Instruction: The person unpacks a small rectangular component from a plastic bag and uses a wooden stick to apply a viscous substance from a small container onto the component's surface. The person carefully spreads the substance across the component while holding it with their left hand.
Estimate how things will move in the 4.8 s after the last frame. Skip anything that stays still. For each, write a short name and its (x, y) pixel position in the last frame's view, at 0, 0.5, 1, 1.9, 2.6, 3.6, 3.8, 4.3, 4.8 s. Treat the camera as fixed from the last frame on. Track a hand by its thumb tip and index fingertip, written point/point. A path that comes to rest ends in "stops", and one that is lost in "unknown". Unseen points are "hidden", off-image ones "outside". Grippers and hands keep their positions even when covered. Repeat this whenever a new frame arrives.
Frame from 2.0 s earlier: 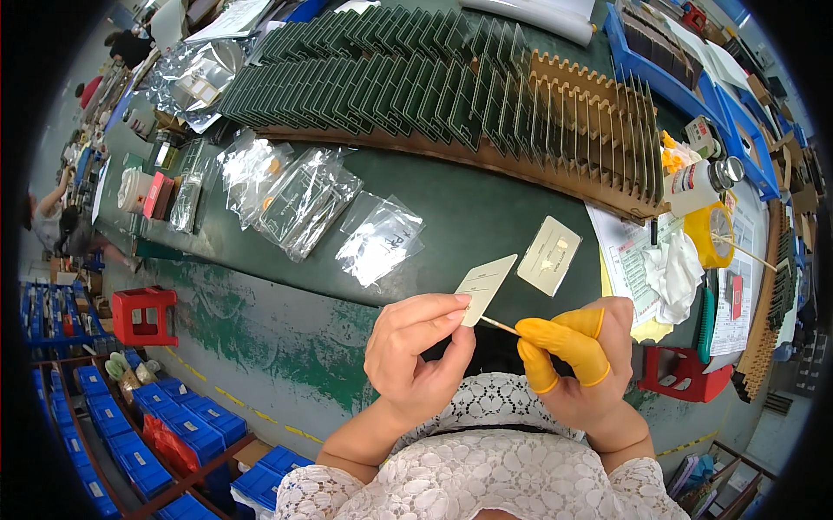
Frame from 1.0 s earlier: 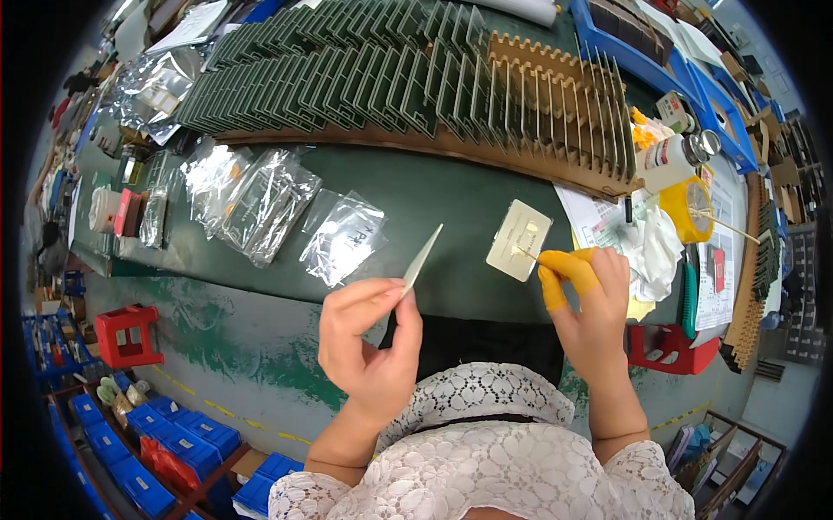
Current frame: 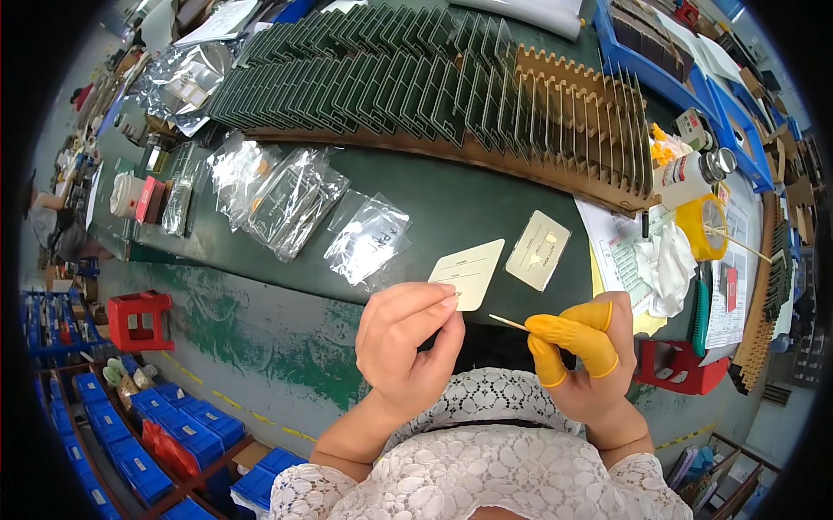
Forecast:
thin wooden stick: (513, 324) (501, 320) (504, 318) (503, 315) (492, 319) (507, 298) stops
right hand: (527, 340)/(536, 319) (518, 339)/(525, 318) (520, 337)/(528, 315) (518, 336)/(527, 312) (512, 339)/(519, 317) (523, 319)/(531, 296) stops

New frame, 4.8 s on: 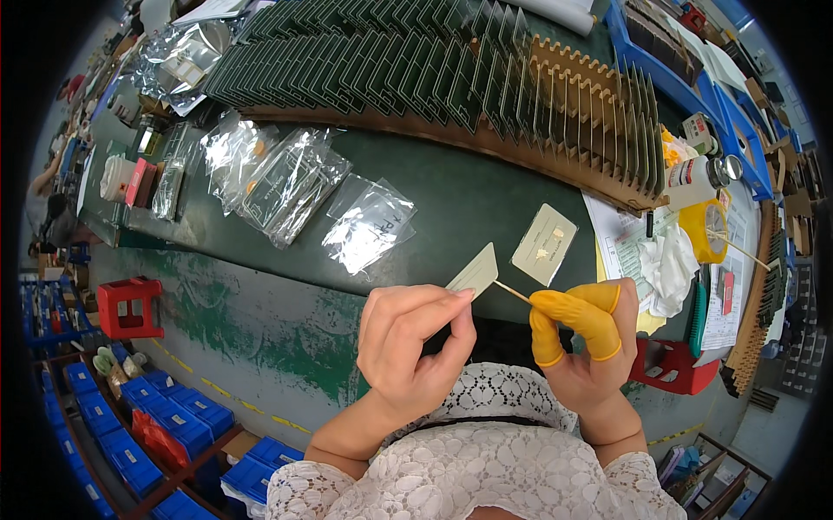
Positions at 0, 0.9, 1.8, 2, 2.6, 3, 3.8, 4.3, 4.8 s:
green and cream rectangular board: (470, 279) (470, 280) (467, 284) (466, 285) (465, 283) (465, 284) (441, 276) (456, 287) (478, 292)
thin wooden stick: (517, 294) (520, 292) (517, 288) (517, 288) (516, 288) (510, 292) (557, 264) (563, 265) (527, 291)
left hand: (453, 301)/(460, 294) (454, 302)/(460, 293) (460, 305)/(465, 288) (460, 304)/(464, 287) (459, 304)/(464, 286) (453, 303)/(462, 288) (436, 278)/(422, 276) (454, 288)/(452, 277) (466, 304)/(473, 290)

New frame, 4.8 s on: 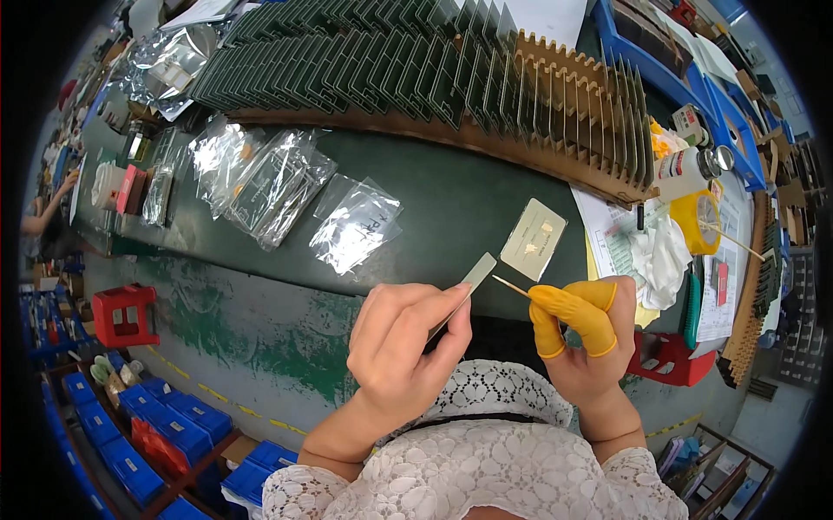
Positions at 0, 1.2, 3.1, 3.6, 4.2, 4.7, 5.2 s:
green and cream rectangular board: (465, 290) hidden (464, 288) (440, 279) (446, 269) (464, 281) (468, 285)
thin wooden stick: (514, 287) (515, 282) (500, 298) (549, 275) (545, 259) (552, 283) (521, 281)
right hand: (528, 313)/(541, 292) (528, 308)/(543, 286) (519, 318)/(527, 298) (550, 294)/(565, 273) (557, 277)/(563, 264) (557, 300)/(570, 282) (534, 305)/(547, 285)

